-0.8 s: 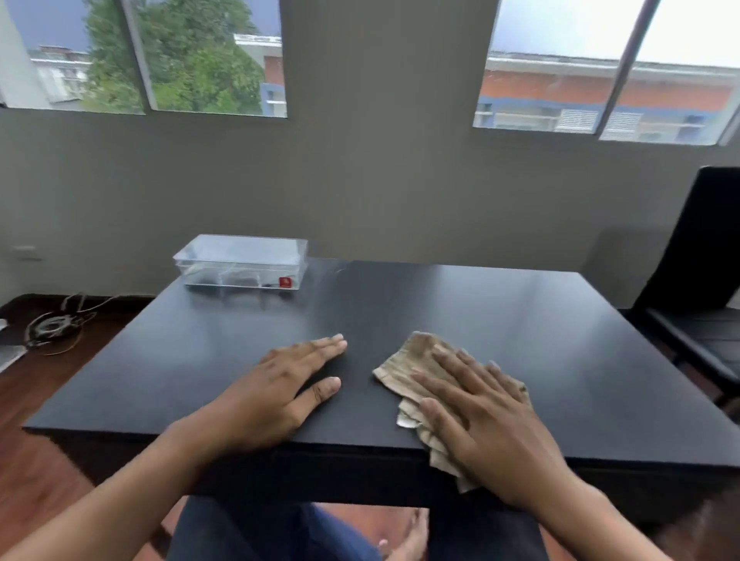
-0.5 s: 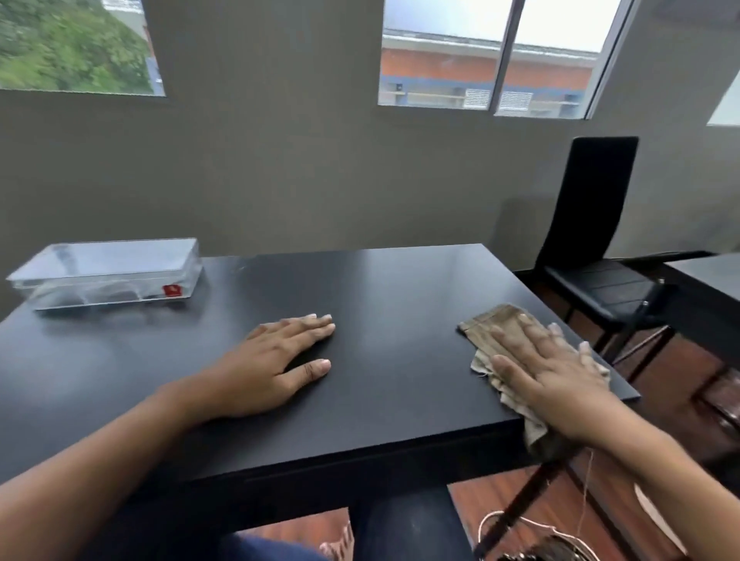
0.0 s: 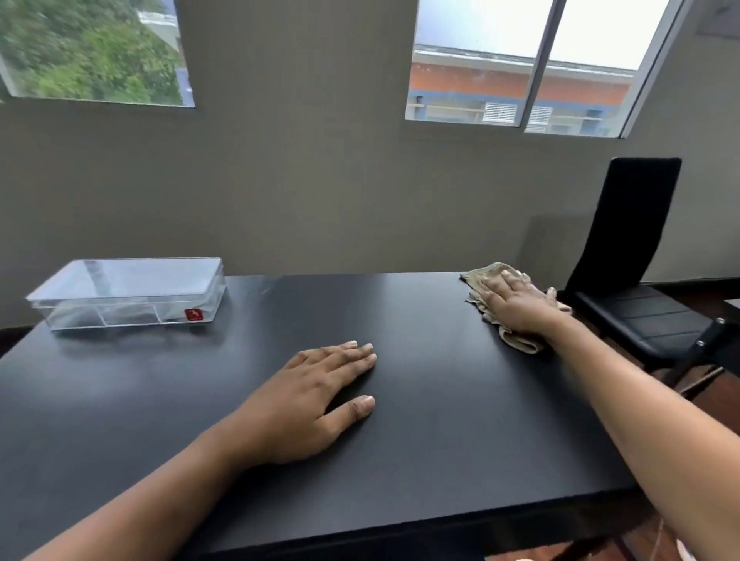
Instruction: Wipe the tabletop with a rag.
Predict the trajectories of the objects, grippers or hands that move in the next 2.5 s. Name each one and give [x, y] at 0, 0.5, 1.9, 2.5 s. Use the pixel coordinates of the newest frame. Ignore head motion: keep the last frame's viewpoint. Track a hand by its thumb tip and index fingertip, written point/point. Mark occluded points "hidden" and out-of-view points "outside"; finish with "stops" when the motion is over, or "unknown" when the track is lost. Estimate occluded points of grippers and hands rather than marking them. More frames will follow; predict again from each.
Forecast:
beige rag: [509, 304] [385, 350] [539, 348] [570, 414]
left hand: [370, 395]/[377, 349] [320, 340]/[332, 322] [547, 315]/[532, 312] [550, 392]/[531, 360]
right hand: [485, 291]/[486, 276] [356, 342]/[345, 314] [611, 301]/[597, 300] [582, 374]/[576, 352]

